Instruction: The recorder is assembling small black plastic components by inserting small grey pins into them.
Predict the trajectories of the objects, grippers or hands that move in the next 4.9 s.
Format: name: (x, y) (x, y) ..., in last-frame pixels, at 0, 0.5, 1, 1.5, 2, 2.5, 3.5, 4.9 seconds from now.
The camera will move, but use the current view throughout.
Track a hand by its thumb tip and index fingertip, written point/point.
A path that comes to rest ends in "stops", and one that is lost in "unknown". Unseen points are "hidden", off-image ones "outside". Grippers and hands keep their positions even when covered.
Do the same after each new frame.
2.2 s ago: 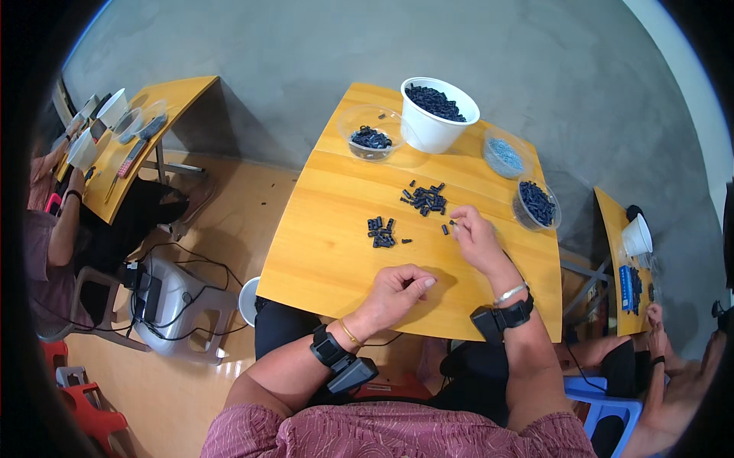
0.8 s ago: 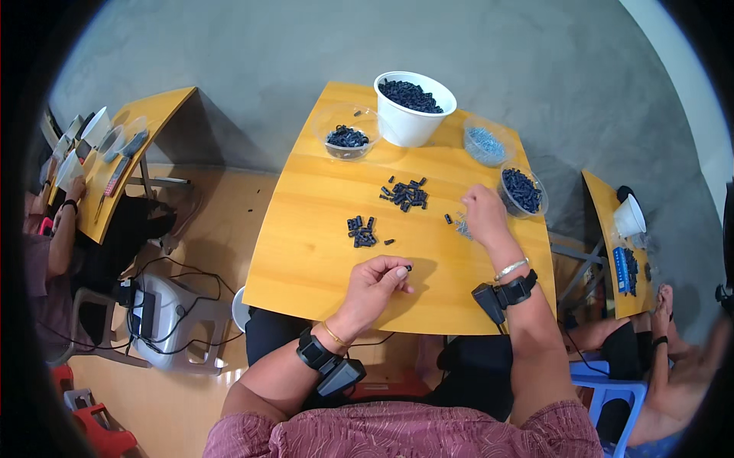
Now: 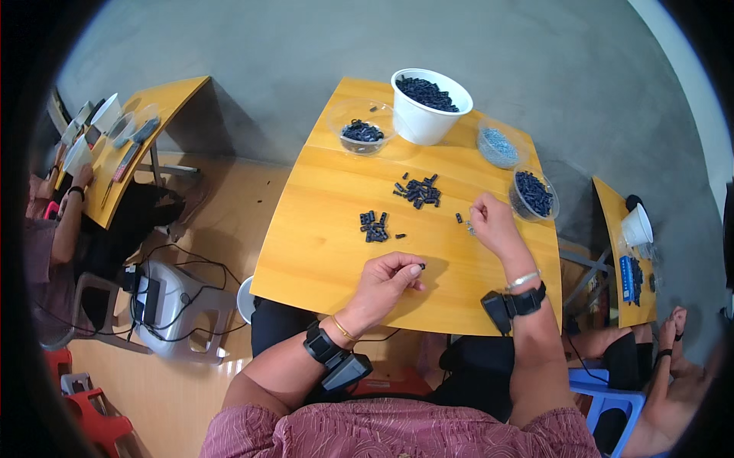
black plastic sleeve: (422, 266) (419, 261) (417, 259) (416, 265) (410, 257) (430, 279) (420, 266) (421, 269)
small black plastic cap: (400, 236) (400, 236) (400, 236) (400, 236) (400, 236) (400, 236) (438, 258) (430, 269)
small grey pin: hidden (435, 253) (421, 259) (419, 265) (426, 273) (433, 281) (424, 266) (425, 269)
left hand: (417, 271)/(424, 267) (410, 264)/(420, 258) (408, 264)/(414, 258) (410, 268)/(414, 264) (403, 260)/(407, 256) (423, 283)/(425, 281) (413, 268)/(418, 265) (412, 271)/(418, 266)
right hand: (472, 214)/(476, 214) (436, 257)/(436, 251) (424, 262)/(425, 258) (424, 265)/(424, 265) (408, 282)/(411, 238) (467, 221)/(468, 220) (443, 260)/(440, 258) (429, 267)/(429, 268)

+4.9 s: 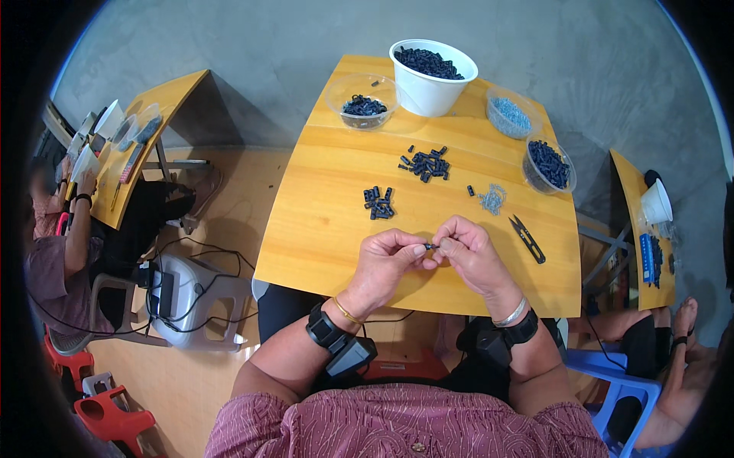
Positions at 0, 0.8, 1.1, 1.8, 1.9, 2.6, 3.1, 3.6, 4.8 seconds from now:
black plastic sleeve: (428, 246) (426, 243) (425, 242) (424, 242) (423, 238) (421, 238) (433, 250) hidden (412, 226)
small black plastic cap: (436, 246) (432, 244) (433, 242) (430, 242) (429, 237) (430, 243) (439, 253) hidden (423, 229)
left hand: (418, 249)/(424, 244) (416, 246)/(422, 241) (416, 245)/(422, 242) (415, 244)/(421, 242) (414, 242)/(419, 240) (421, 247)/(426, 240) (427, 258)/(427, 253) (424, 262)/(423, 265) (415, 233)/(417, 237)
right hand: (436, 245)/(436, 245) (436, 244)/(435, 244) (437, 241)/(435, 242) (434, 241)/(429, 239) (440, 237)/(432, 232) (432, 251)/(432, 247) (444, 252)/(442, 251) (430, 221)/(426, 216) (429, 235)/(430, 228)

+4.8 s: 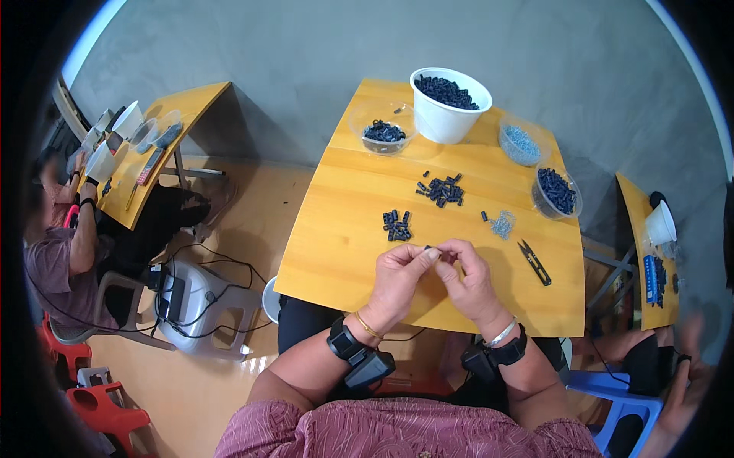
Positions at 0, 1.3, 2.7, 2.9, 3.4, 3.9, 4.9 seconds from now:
black plastic sleeve: (429, 248) (541, 206) hidden hidden hidden hidden hidden
black plastic sleeve: (484, 215) (484, 215) (435, 263) (436, 264) (439, 263) (432, 258) hidden
right hand: (444, 258)/(445, 251) (541, 207)/(544, 203) (458, 257)/(458, 255) (497, 225)/(499, 224) (483, 227)/(486, 224) (488, 229)/(489, 226) (458, 253)/(463, 249)

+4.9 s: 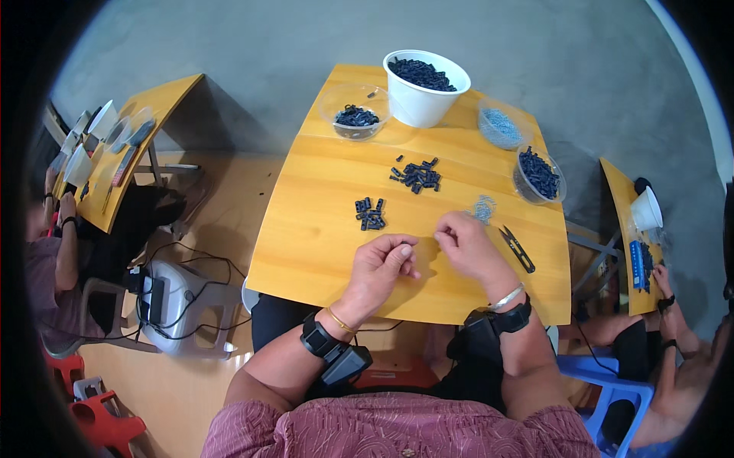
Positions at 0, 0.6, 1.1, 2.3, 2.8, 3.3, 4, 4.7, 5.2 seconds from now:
small black plastic cap: hidden hidden hidden hidden hidden hidden (420, 197) (422, 198) (435, 225)
small grey pin: (435, 237) (440, 233) (433, 238) (419, 249) (418, 247) stops
left hand: (407, 249)/(416, 248) (416, 259)/(416, 248) (408, 252)/(412, 243) (406, 254)/(412, 250) (397, 242)/(401, 240) (404, 248)/(409, 248) stops
right hand: (438, 241)/(442, 236) (440, 236)/(440, 232) (436, 242)/(435, 235) (425, 250)/(425, 250) (408, 259)/(410, 221) (437, 229)/(434, 218) (428, 202)/(422, 193) (428, 204)/(425, 196) (438, 227)/(437, 225)

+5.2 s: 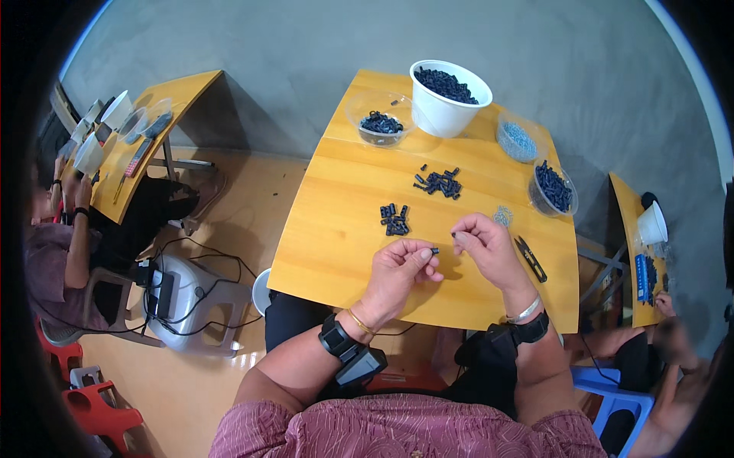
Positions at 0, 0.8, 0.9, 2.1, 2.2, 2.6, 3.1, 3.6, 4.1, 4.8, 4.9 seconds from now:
black plastic sleeve: (434, 251) (432, 254) (432, 254) (435, 256) (436, 256) (443, 270) hidden hidden hidden (429, 247) (428, 247)
small black plastic cap: (454, 234) (441, 254) (441, 254) (442, 258) (442, 261) (447, 271) hidden hidden hidden hidden hidden
left hand: (424, 253)/(430, 251) (421, 255)/(429, 252) (422, 255)/(429, 252) (428, 260)/(433, 250) (431, 265)/(435, 256) (439, 277)/(439, 272) (441, 288)/(440, 288) (442, 286)/(439, 289) (440, 287)/(438, 289) (427, 254)/(429, 258) (427, 253)/(429, 259)
right hand: (457, 236)/(456, 234) (445, 254)/(444, 252) (444, 254)/(444, 253) (445, 266)/(445, 261) (445, 267)/(446, 263) (449, 273)/(452, 273) (445, 249)/(442, 247) (450, 245)/(446, 240) (448, 245)/(444, 243) (440, 259)/(441, 250) (441, 259)/(441, 251)

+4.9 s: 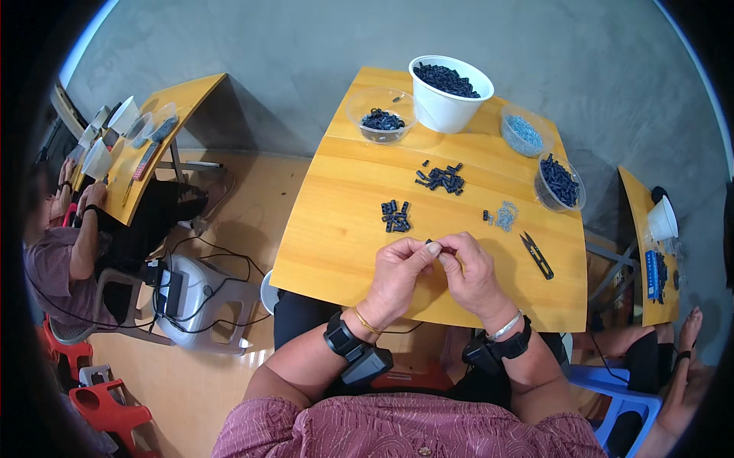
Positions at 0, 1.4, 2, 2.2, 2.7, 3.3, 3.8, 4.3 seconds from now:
black plastic sleeve: (430, 243) (548, 173) hidden hidden hidden hidden hidden hidden
black plastic sleeve: (485, 214) hidden (471, 214) (468, 215) (447, 247) (439, 249) (444, 253) (445, 254)
left hand: (429, 249)/(431, 255) (440, 257)/(446, 256) (439, 261)/(446, 260) (438, 259)/(445, 256) (435, 257)/(444, 247) (429, 255)/(435, 254) (435, 259)/(440, 258) (435, 260)/(441, 256)
right hand: (443, 255)/(442, 247) (547, 186)/(547, 181) (476, 223)/(472, 217) (472, 225)/(465, 217) (449, 255)/(450, 245) (487, 239)/(485, 233) (506, 232)/(502, 222) (510, 230)/(512, 225)

